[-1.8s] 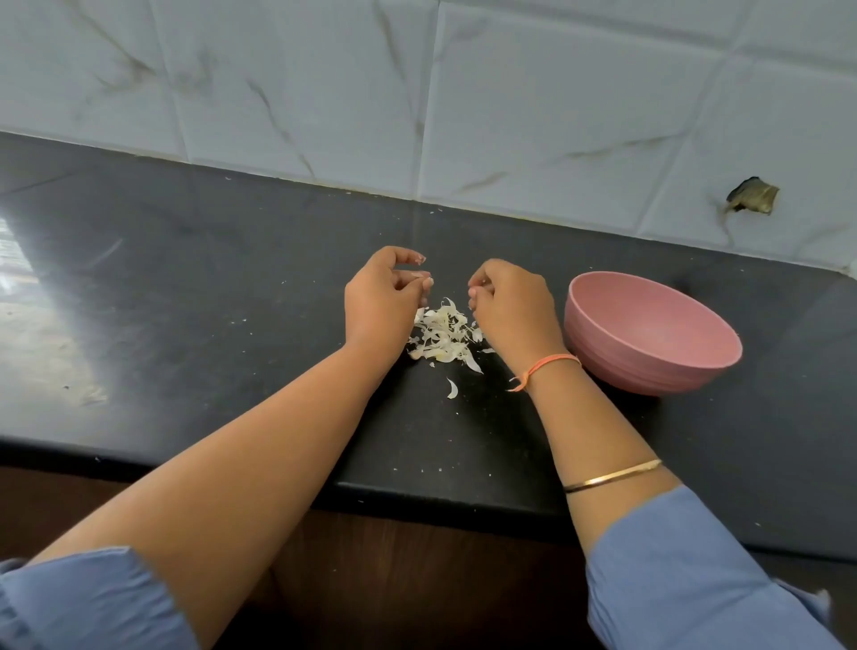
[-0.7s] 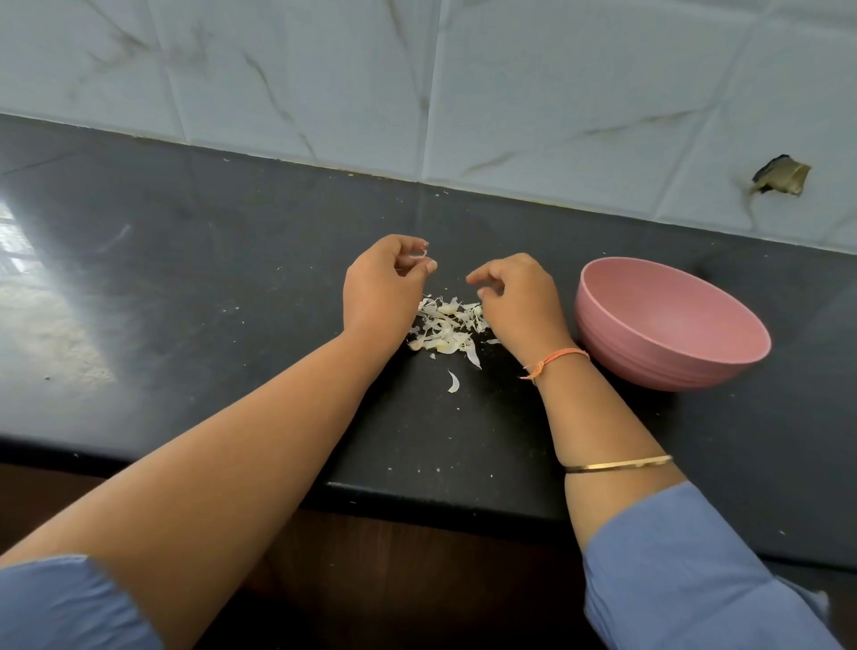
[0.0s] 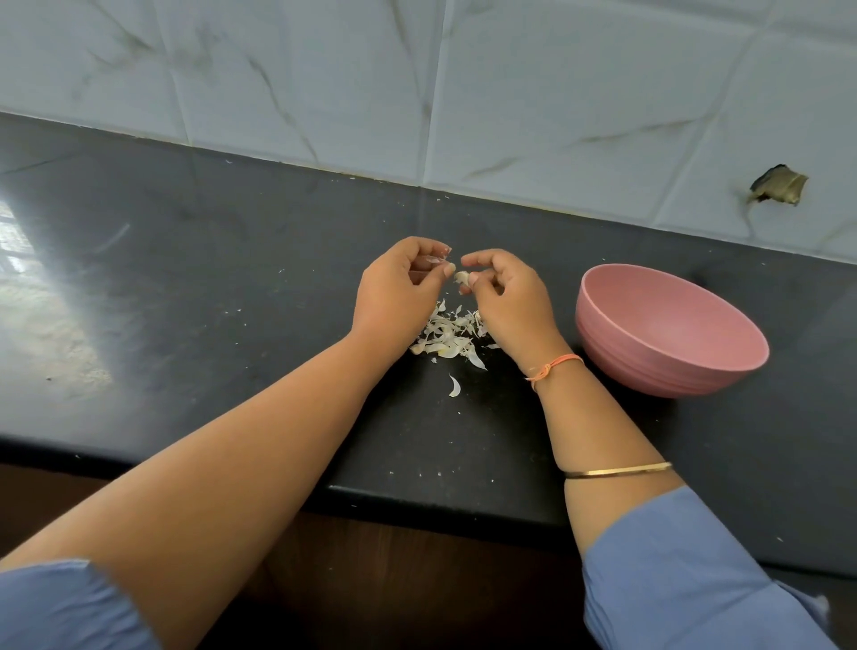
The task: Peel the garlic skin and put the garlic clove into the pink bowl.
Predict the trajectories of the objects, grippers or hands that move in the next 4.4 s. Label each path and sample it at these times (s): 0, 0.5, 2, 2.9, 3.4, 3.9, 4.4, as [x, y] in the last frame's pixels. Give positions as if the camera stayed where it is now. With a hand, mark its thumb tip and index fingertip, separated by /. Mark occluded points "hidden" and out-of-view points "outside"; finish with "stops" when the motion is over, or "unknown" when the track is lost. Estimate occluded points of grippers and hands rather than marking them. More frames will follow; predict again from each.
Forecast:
small garlic clove: [462, 277] [465, 275] [468, 271] [459, 273] [461, 265] [472, 259] [461, 265]
left hand: [446, 260]/[448, 248] [451, 268]/[452, 251] [456, 267]/[464, 269] [457, 270]/[459, 274] [450, 265]/[456, 272] [439, 250]/[438, 278] [461, 260]/[468, 267]

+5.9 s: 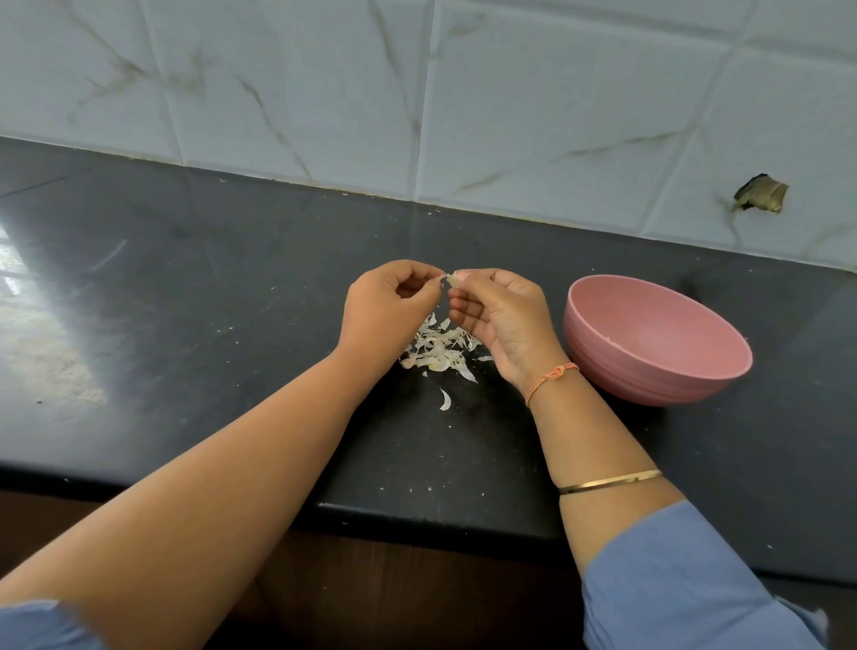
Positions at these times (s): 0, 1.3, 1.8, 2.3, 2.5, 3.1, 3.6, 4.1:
left hand: [437, 277]/[449, 276] [441, 282]/[449, 289] [437, 284]/[443, 290] [435, 273]/[441, 289] [443, 273]/[448, 279] [436, 280]/[444, 287] [436, 279]/[440, 293] [443, 280]/[452, 285]

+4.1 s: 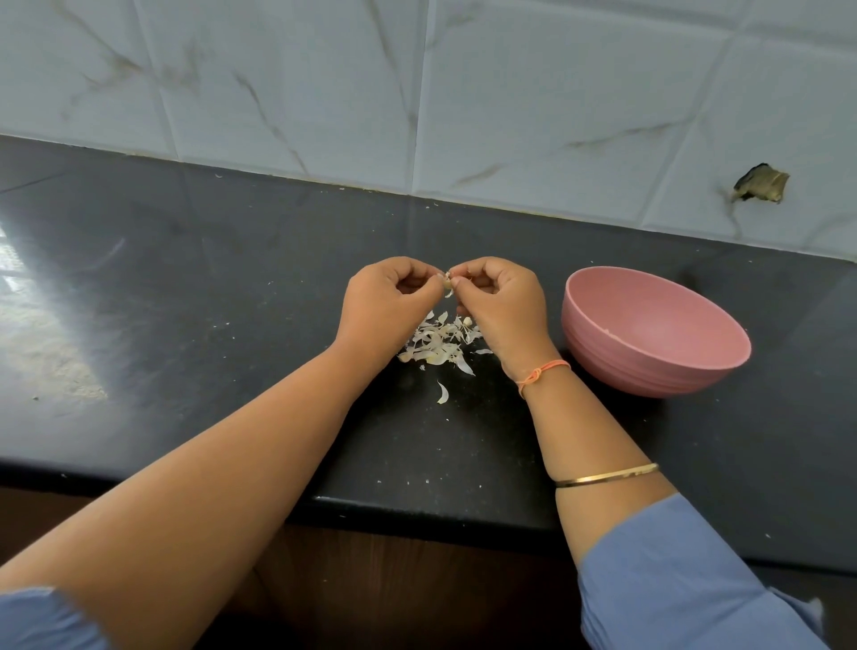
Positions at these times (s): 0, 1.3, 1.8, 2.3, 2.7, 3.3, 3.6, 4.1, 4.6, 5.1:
small garlic clove: [447, 283] [441, 279] [439, 279] [438, 282] [447, 282] [452, 287] [455, 281] [500, 244] [555, 200] hidden
left hand: [440, 273]/[449, 278] [433, 267]/[436, 275] [426, 268]/[431, 275] [425, 270]/[432, 278] [412, 267]/[419, 276] [417, 275]/[437, 266] [408, 277]/[432, 272] [404, 279]/[430, 272] [401, 283]/[429, 274] [397, 287]/[426, 277]
right hand: [455, 280]/[448, 275] [471, 283]/[455, 272] [451, 284]/[447, 279] [442, 284]/[442, 283] [449, 283]/[448, 282] [446, 291]/[457, 267] [455, 280]/[442, 273] [465, 258]/[466, 295] [545, 202]/[533, 197] [592, 299]/[596, 298]

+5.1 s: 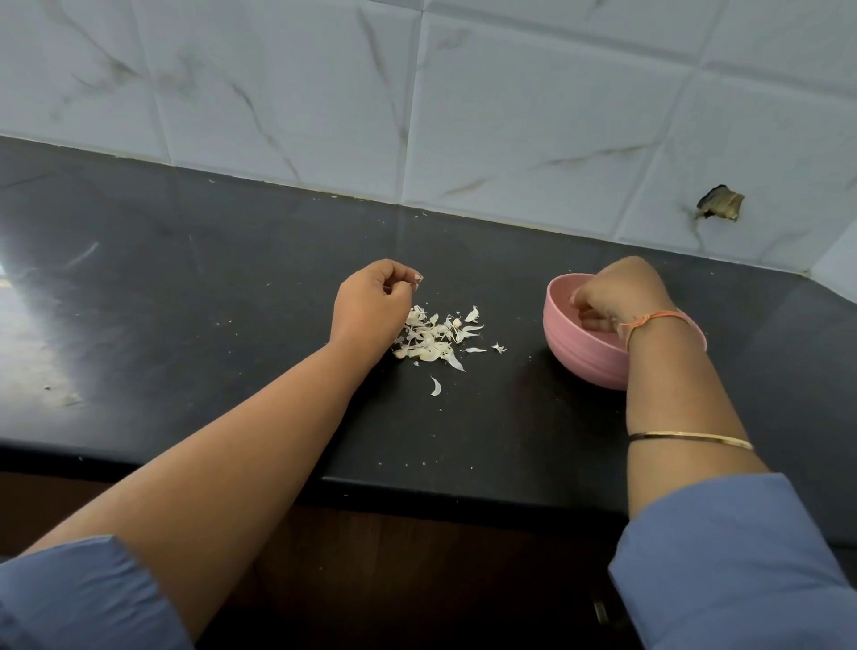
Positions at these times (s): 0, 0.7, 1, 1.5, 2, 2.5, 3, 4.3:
small garlic clove: hidden hidden [472, 316] [459, 309] [459, 279] [452, 309] [445, 284] [441, 282]
left hand: [393, 289]/[420, 280] [408, 267]/[411, 271] [418, 267]/[418, 277] [423, 273]/[413, 251] [421, 271]/[412, 250] [417, 269]/[416, 253] [437, 280]/[443, 284] [430, 275]/[438, 287]
right hand: [571, 303]/[574, 302] [466, 297]/[448, 297] [474, 316]/[447, 308] [460, 302]/[448, 294] [467, 269]/[456, 262] [460, 294]/[449, 294] [451, 277]/[445, 273] [448, 280]/[438, 274]

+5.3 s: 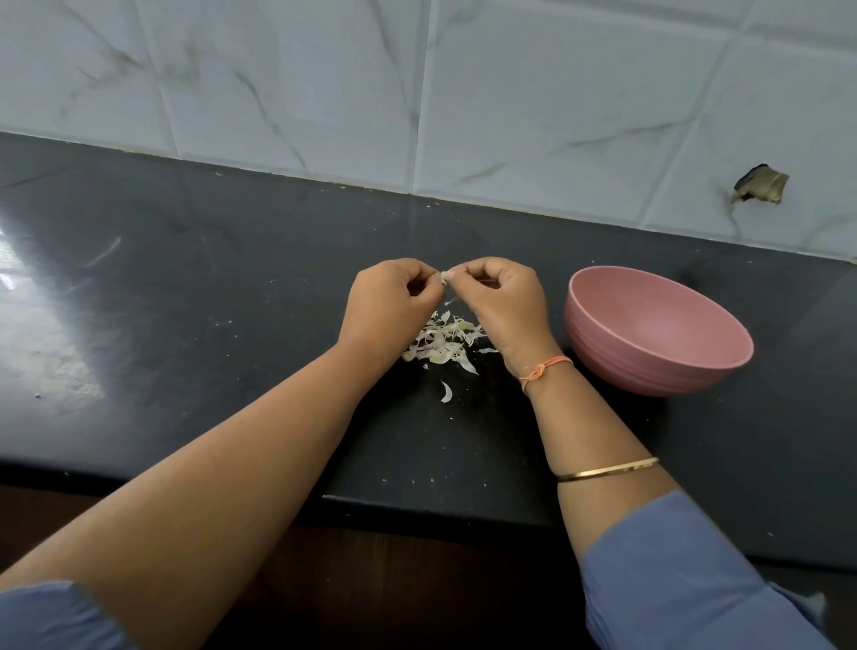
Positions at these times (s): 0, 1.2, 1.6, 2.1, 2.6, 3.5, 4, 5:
small garlic clove: [446, 277] [456, 277] [459, 284] [462, 284] [457, 283] stops
left hand: [434, 273]/[442, 286] [444, 280]/[452, 282] [449, 286]/[459, 291] [460, 289]/[468, 295] [454, 281]/[459, 292] [441, 272]/[449, 279] [430, 249]/[417, 294] [445, 276]/[453, 283]
right hand: [453, 272]/[446, 277] [461, 278]/[460, 280] [460, 280]/[461, 282] [464, 281]/[464, 282] [458, 279]/[455, 283] [448, 282]/[458, 275] stops

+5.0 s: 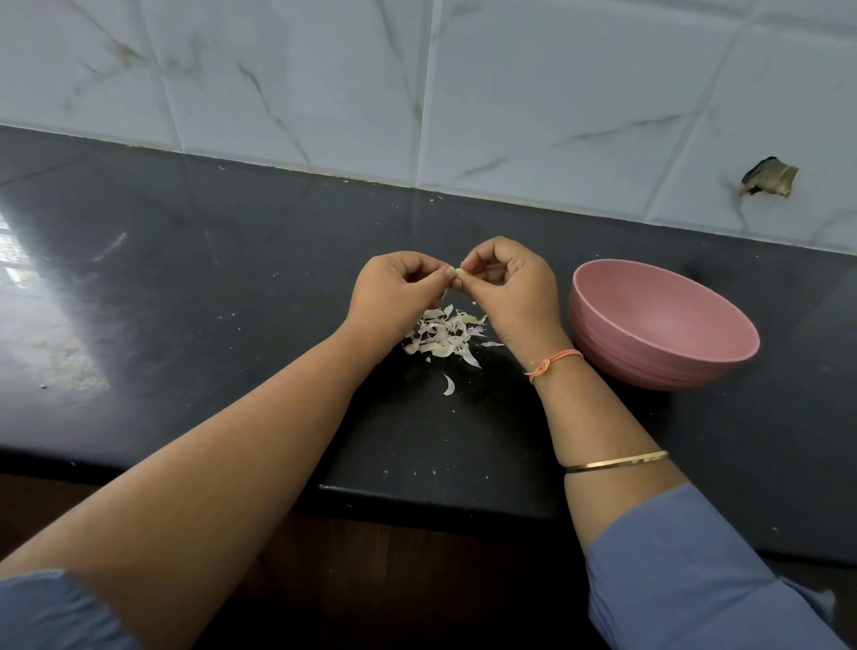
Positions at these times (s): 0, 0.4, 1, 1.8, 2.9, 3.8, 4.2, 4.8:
left hand: [448, 269]/[456, 276] [451, 270]/[460, 275] [445, 264]/[452, 273] [451, 265]/[454, 274] [444, 254]/[433, 286] [448, 272]/[453, 280] [443, 262]/[451, 271] [450, 269]/[456, 278]
right hand: [451, 277]/[464, 268] [454, 278]/[462, 273] [447, 277]/[456, 266] [454, 278]/[457, 269] [465, 265]/[460, 259] [457, 277]/[459, 270] stops

